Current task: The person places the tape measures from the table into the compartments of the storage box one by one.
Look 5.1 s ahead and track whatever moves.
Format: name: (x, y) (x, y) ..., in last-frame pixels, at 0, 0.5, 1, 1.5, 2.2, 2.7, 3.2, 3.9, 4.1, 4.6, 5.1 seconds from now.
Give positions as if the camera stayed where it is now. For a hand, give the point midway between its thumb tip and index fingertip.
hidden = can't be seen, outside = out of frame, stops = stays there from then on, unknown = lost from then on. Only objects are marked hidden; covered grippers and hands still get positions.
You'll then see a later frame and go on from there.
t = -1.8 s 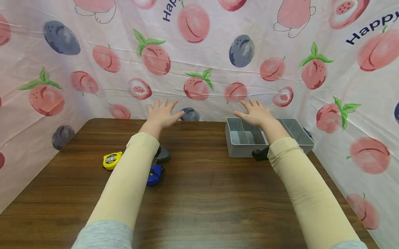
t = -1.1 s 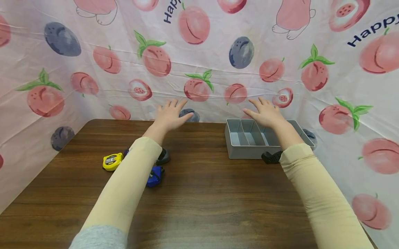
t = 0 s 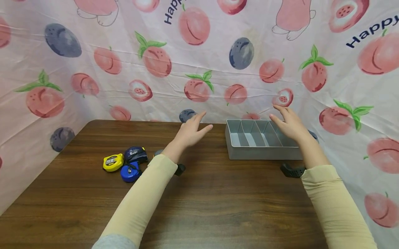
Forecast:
gray storage box with five compartments: (267, 139) (267, 139) (267, 139) (267, 139) (269, 140) (269, 140) (269, 141) (264, 143) (263, 145) (258, 146) (253, 148)
left hand: (202, 118) (209, 123) (216, 130) (220, 132) (226, 137) (226, 138) (225, 139) (220, 141) (218, 141) (213, 144) (208, 147)
right hand: (264, 110) (281, 116) (295, 126) (303, 134) (299, 138) (299, 139) (298, 141) (295, 144) (293, 145) (289, 147) (284, 148)

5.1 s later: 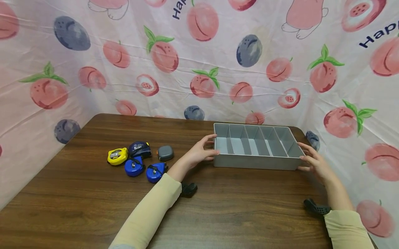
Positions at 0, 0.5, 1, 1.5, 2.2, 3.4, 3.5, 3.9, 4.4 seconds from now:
gray storage box with five compartments: (257, 146) (253, 148) (249, 150) (244, 152) (239, 155) (232, 160) stops
left hand: (211, 143) (206, 146) (201, 148) (197, 151) (190, 154) (180, 159) stops
right hand: (289, 148) (286, 150) (282, 152) (279, 154) (275, 157) (270, 163) stops

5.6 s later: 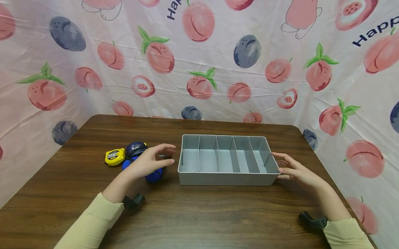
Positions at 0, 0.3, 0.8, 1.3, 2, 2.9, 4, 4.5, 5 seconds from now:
left hand: (168, 154) (163, 150) (155, 144) (148, 143) (145, 142) (139, 143) (134, 144) (134, 145) (135, 148)

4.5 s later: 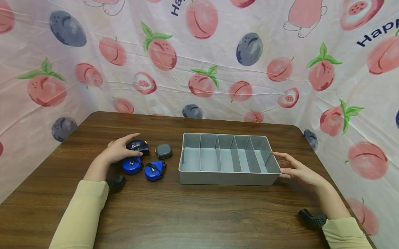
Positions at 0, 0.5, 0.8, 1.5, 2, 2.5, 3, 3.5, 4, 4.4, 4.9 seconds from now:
dark navy 5m tape measure: (138, 147) (138, 147) (138, 147) (138, 147) (139, 145) (139, 142) (139, 138) (144, 138) (149, 138) (151, 138) (154, 139)
left hand: (135, 143) (136, 145) (135, 145) (135, 145) (136, 143) (136, 140) (137, 136) (141, 135) (146, 136) (148, 136) (152, 136)

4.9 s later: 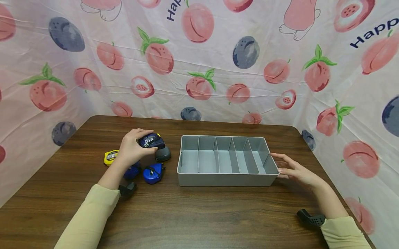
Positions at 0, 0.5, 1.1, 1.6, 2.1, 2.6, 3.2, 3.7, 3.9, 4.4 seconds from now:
dark navy 5m tape measure: (151, 142) (155, 142) (161, 144) (166, 145) (170, 147) (174, 148) (178, 151) (181, 153) (182, 153) (185, 154)
left hand: (150, 139) (153, 139) (159, 141) (164, 143) (169, 145) (173, 146) (177, 150) (180, 152) (181, 152) (183, 152)

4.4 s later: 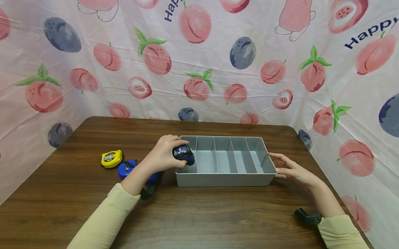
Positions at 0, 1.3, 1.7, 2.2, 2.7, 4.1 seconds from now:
dark navy 5m tape measure: (183, 154) (186, 164) stops
left hand: (181, 152) (183, 158) (182, 157) (181, 154) (179, 150) (160, 149)

